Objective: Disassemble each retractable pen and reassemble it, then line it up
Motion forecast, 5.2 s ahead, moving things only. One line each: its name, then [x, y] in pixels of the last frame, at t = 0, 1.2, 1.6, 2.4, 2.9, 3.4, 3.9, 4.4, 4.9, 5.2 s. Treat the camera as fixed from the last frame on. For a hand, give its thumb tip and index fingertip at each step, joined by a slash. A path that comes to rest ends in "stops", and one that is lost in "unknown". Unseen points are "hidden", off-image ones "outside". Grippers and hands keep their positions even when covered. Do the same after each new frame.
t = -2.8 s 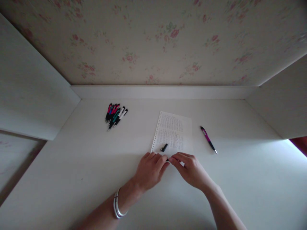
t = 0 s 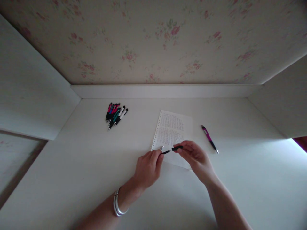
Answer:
white and black retractable pen: [161, 154] [159, 153] [161, 155] [163, 157] [164, 159] [164, 158] [164, 158] [164, 157] [169, 159] [168, 158]
black rubber pen grip: [177, 148] [163, 151] [165, 153] [167, 156] [169, 158] [169, 158] [169, 157] [169, 155] [175, 156] [174, 155]
silver pen tip cone: [162, 148] hidden [178, 145] [173, 154] [175, 158] [175, 156] [175, 157] [176, 153] hidden hidden
left hand: [162, 156]/[162, 155] [161, 155]/[162, 153] [162, 157]/[164, 155] [165, 160]/[165, 157] [166, 162]/[167, 159] [165, 161]/[168, 157] [164, 161]/[167, 157] [165, 160]/[168, 152] [168, 164]/[169, 161] [166, 162]/[167, 158]
right hand: [179, 150]/[180, 146] [167, 150]/[161, 147] [178, 147]/[178, 147] [175, 154]/[172, 157] [176, 154]/[174, 162] [177, 155]/[170, 151] [175, 158]/[175, 144] [177, 151]/[180, 147] [180, 152]/[177, 152] [177, 151]/[175, 151]

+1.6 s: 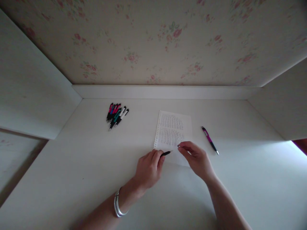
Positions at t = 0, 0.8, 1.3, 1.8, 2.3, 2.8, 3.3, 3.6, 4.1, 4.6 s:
white and black retractable pen: [161, 155] [163, 158] [165, 159] [165, 159] [165, 159] [165, 157] [169, 160] [169, 159] [178, 161] [176, 164]
black rubber pen grip: [166, 153] [168, 156] [170, 159] [169, 158] [170, 158] [170, 156] [175, 157] [174, 156] [183, 153] [178, 156]
silver pen tip cone: [179, 146] [173, 155] [175, 159] [175, 157] [175, 158] [176, 154] hidden hidden hidden hidden
left hand: [163, 158]/[164, 155] [165, 160]/[166, 158] [166, 162]/[167, 160] [165, 162]/[168, 158] [165, 162]/[168, 158] [166, 161]/[168, 153] [168, 164]/[169, 162] [167, 163]/[168, 159] [176, 182]/[180, 171] [181, 197]/[179, 183]
right hand: [179, 148]/[178, 148] [175, 155]/[172, 158] [177, 155]/[174, 163] [177, 156]/[171, 152] [176, 159]/[175, 144] [177, 152]/[181, 147] [181, 153]/[178, 153] [178, 152]/[176, 152] [187, 143]/[183, 145] [179, 148]/[176, 139]

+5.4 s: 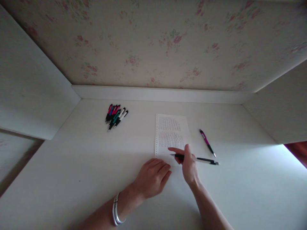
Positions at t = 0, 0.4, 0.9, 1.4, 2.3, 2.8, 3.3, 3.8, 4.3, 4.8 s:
white and black retractable pen: [196, 159] [179, 148] [177, 147] [177, 147] [184, 168] [173, 170] [173, 168] [191, 160] [203, 142] [203, 142]
black rubber pen grip: [180, 157] [169, 149] [168, 148] [168, 149] [181, 156] [173, 160] [174, 158] [191, 153] [207, 148] [205, 147]
silver pen tip cone: [172, 155] [165, 150] [164, 149] [164, 149] [171, 149] [174, 150] [176, 149] [188, 151] [198, 153] [209, 154]
left hand: [170, 173]/[172, 169] [171, 173]/[174, 173] [170, 173]/[172, 172] [169, 172]/[171, 173] [170, 172]/[171, 170] [180, 202]/[177, 181] [174, 193]/[177, 176] [170, 182]/[173, 163] [171, 173]/[173, 163] [172, 173]/[174, 168]
right hand: [185, 144]/[170, 150] [169, 144]/[168, 148] [167, 144]/[167, 148] [167, 144]/[167, 148] [172, 149]/[175, 155] [166, 154]/[169, 161] [168, 157]/[168, 156] [193, 155]/[188, 148] [203, 147]/[204, 145] [203, 148]/[204, 145]

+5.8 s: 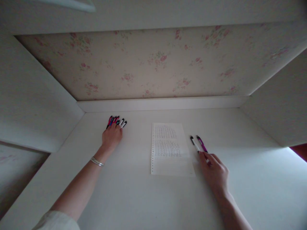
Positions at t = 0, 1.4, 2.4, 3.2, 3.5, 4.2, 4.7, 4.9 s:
white and black retractable pen: [123, 127] [145, 160] [146, 167] [148, 171] [148, 173] [145, 166] stops
black rubber pen grip: hidden [155, 162] hidden [159, 170] [159, 170] [161, 169] [159, 165] [159, 166]
silver pen tip cone: hidden [162, 164] hidden hidden hidden [167, 170] [164, 165] [165, 165]
left hand: [121, 128]/[120, 129] [150, 155]/[149, 157] [159, 164]/[155, 179] [162, 170]/[161, 178] [163, 171]/[162, 181] [157, 161]/[151, 176] [158, 162]/[155, 176] [158, 162]/[155, 176]
right hand: [202, 153]/[201, 154] [162, 158]/[163, 173] [163, 169]/[162, 177] [164, 160]/[169, 175] [164, 162]/[166, 179] [160, 170]/[160, 172] [161, 167]/[161, 168] [163, 166]/[161, 162]

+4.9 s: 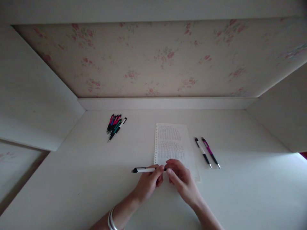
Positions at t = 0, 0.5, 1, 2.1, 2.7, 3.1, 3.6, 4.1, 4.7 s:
white and black retractable pen: [149, 170] [149, 169] [150, 175] [155, 178] [164, 175] [164, 174] [161, 170] [162, 170] [166, 176]
black rubber pen grip: [163, 169] [163, 169] [161, 172] [167, 173] [173, 167] [184, 159] [174, 154] stops
black inner pen tube: hidden hidden hidden hidden [169, 172] [171, 169] [164, 165] [166, 165] [173, 173]
left hand: [162, 165]/[159, 179] [162, 164]/[158, 179] [165, 172]/[162, 183] [169, 179]/[163, 181] [168, 176]/[170, 169] [168, 175]/[170, 177] [162, 168]/[166, 175] [165, 170]/[167, 177] [168, 180]/[172, 176]
right hand: [168, 169]/[165, 165] [168, 171]/[167, 170] [171, 163]/[168, 162] [172, 172]/[169, 172] [176, 167]/[174, 160] [188, 158]/[187, 154] [179, 159]/[176, 156] [179, 159]/[176, 157] [174, 169]/[169, 171]

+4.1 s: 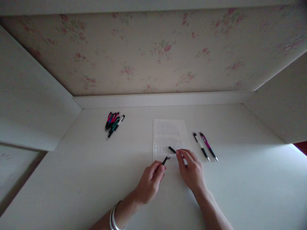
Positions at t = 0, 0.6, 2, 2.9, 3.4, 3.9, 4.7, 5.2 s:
white and black retractable pen: [161, 165] [166, 171] [165, 170] [165, 170] [166, 170] [166, 170] [159, 177] [158, 177]
black inner pen tube: [165, 160] [172, 167] [172, 165] [172, 166] [172, 165] [172, 166] [181, 162] [183, 153]
left hand: [164, 165]/[167, 172] [168, 175]/[172, 171] [165, 167]/[166, 175] [165, 167]/[166, 177] [165, 167]/[166, 177] [165, 167]/[166, 176] [169, 172]/[172, 172] [168, 171]/[170, 174]
right hand: [178, 154]/[175, 152] [173, 164]/[168, 166] [177, 165]/[178, 154] [176, 164]/[179, 151] [178, 164]/[180, 151] [178, 164]/[181, 152] [185, 159]/[187, 153] [187, 155]/[191, 156]

